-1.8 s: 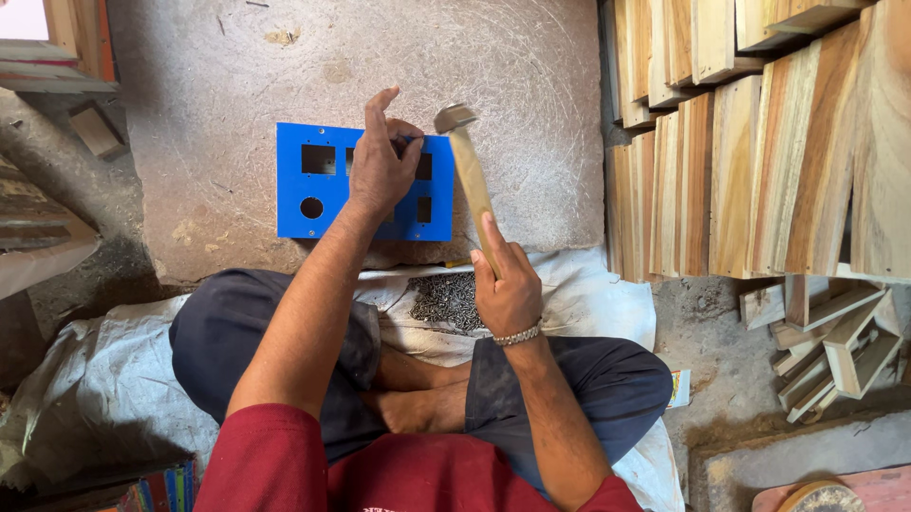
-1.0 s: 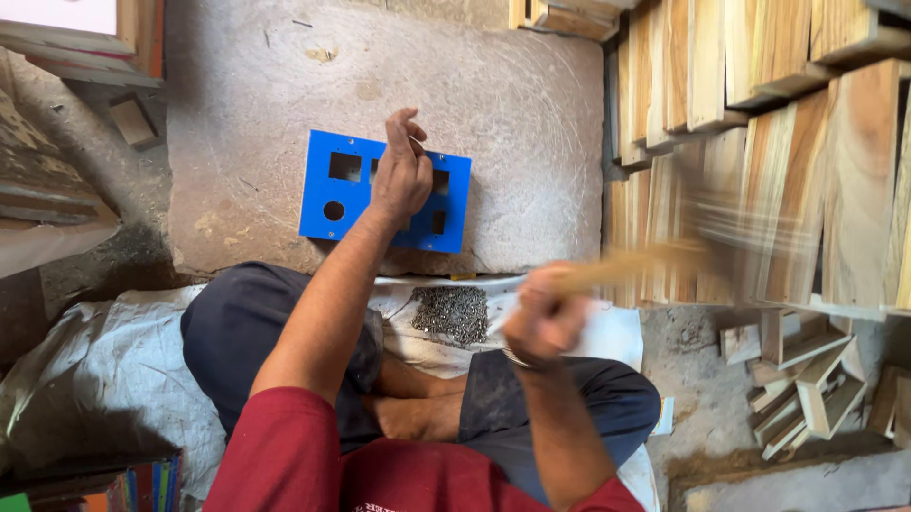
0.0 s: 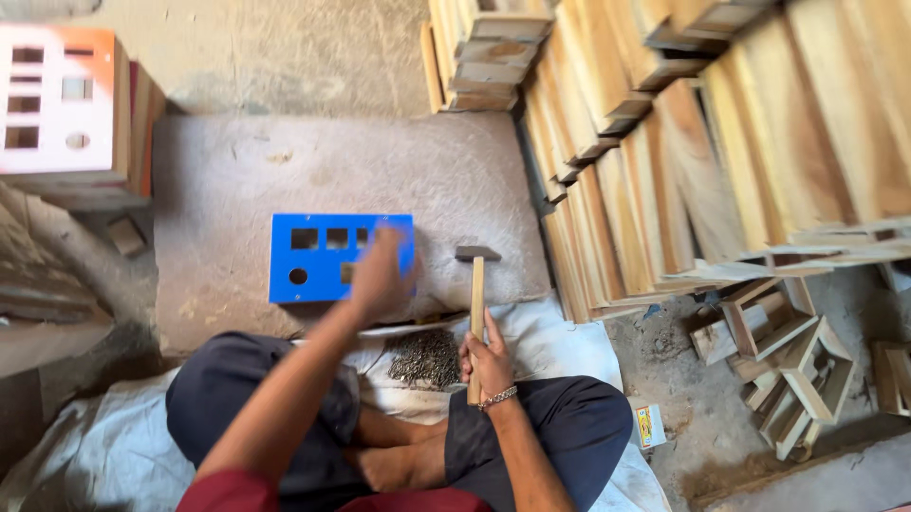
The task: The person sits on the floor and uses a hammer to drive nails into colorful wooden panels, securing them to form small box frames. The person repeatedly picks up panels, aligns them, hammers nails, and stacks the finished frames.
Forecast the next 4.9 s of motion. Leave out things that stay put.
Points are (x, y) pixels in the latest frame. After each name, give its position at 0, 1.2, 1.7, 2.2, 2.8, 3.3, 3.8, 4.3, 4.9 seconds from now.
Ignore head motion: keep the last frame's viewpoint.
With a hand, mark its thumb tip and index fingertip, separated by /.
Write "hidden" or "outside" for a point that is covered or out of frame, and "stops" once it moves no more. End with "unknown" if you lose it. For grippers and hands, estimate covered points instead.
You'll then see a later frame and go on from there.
wooden-handled hammer: (478, 306) (478, 303) (481, 303) (480, 299) (481, 307) (474, 300) (375, 251) (349, 240) (354, 243)
left hand: (410, 268)/(407, 253) (428, 375)/(431, 373) (441, 363)/(434, 364) (389, 334)/(392, 328) (309, 230)/(307, 221) (318, 218)/(316, 215) (319, 219)/(319, 215) (317, 221)/(286, 197) (316, 222)/(283, 197)
right hand: (466, 335)/(483, 305) (469, 330)/(483, 305) (471, 331)/(486, 305) (471, 330)/(486, 304) (473, 337)/(487, 309) (461, 343)/(482, 309) (388, 310)/(392, 271) (371, 294)/(367, 254) (376, 299)/(370, 258)

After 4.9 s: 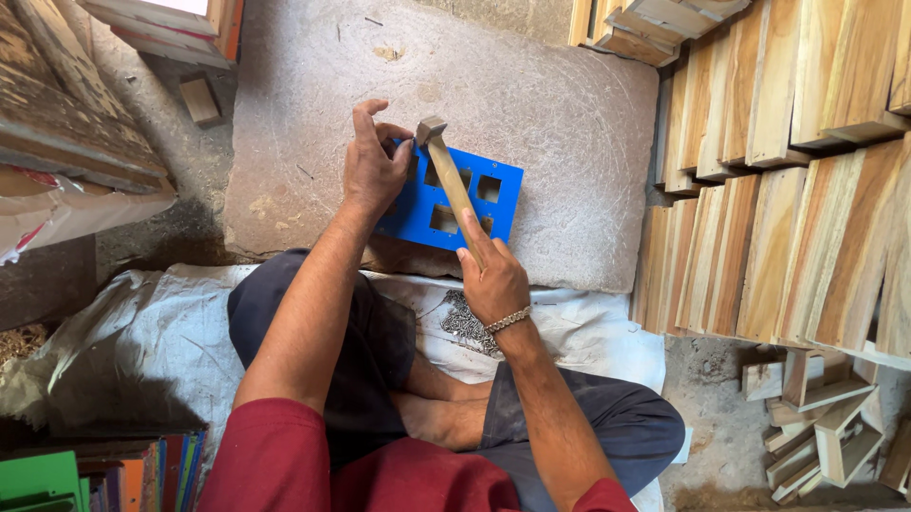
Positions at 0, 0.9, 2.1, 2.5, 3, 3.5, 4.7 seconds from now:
wooden-handled hammer: (453, 186) (478, 165) (537, 283) (542, 289) (519, 205) (528, 286) (522, 267)
wooden box with blue cut-out panel: (440, 196) (440, 196) (451, 204) (455, 177) (465, 160) (439, 176) outside
left hand: (408, 142)/(381, 102) (384, 132)/(375, 107) (445, 159)/(446, 141) (444, 172)/(447, 124) (460, 184)/(451, 132) (445, 169)/(421, 130) outside
right hand: (459, 256)/(468, 210) (461, 242)/(476, 207) (519, 313)/(548, 287) (522, 317)/(556, 291) (505, 279)/(530, 244) (505, 324)/(533, 292) (500, 299)/(525, 278)

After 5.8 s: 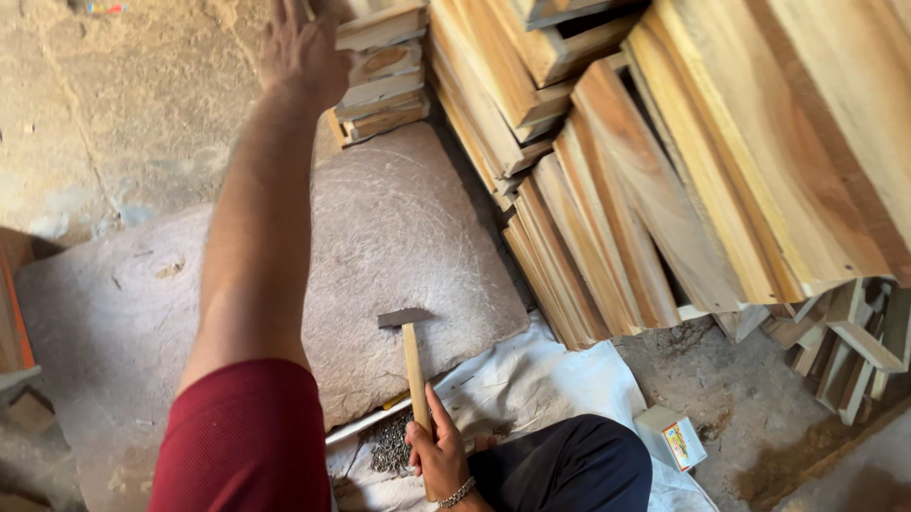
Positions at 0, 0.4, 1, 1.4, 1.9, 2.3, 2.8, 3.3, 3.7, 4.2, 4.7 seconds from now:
wooden-handled hammer: (416, 378) (412, 371) (417, 379) (429, 385) (395, 381) (356, 393) (399, 479) (250, 478) (384, 454) (380, 456) (339, 465)
plain open wooden box frame: (370, 14) (288, 159) (257, 391) (250, 393) (234, 386) (242, 390) (268, 375) (313, 336) (307, 337) (254, 412) (259, 402)
left hand: (356, 54)/(333, 21) (328, 244)/(316, 231) (295, 350)/(267, 320) (244, 369)/(238, 355) (233, 377)/(224, 368) (238, 387)/(232, 379) (242, 423)/(120, 420) (274, 370)/(244, 367) (262, 372)/(226, 363) (244, 395)/(238, 377) (246, 396)/(237, 383)
right hand: (411, 426)/(428, 386) (410, 425)/(426, 382) (411, 418)/(421, 376) (428, 425)/(425, 391) (413, 456)/(426, 402) (385, 460)/(380, 411) outside/(411, 479) outside/(288, 508) outside/(401, 461) outside/(413, 506) outside/(377, 505)

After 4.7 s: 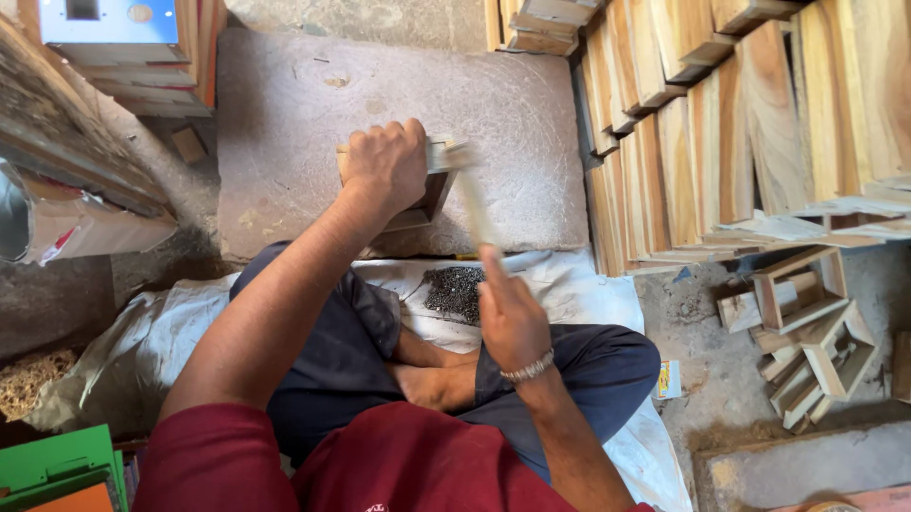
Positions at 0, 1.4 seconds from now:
wooden-handled hammer: (475, 212) (503, 244)
plain open wooden box frame: (400, 179) (379, 194)
left hand: (405, 159)/(401, 148) outside
right hand: (484, 288)/(496, 245) (484, 290)/(516, 257)

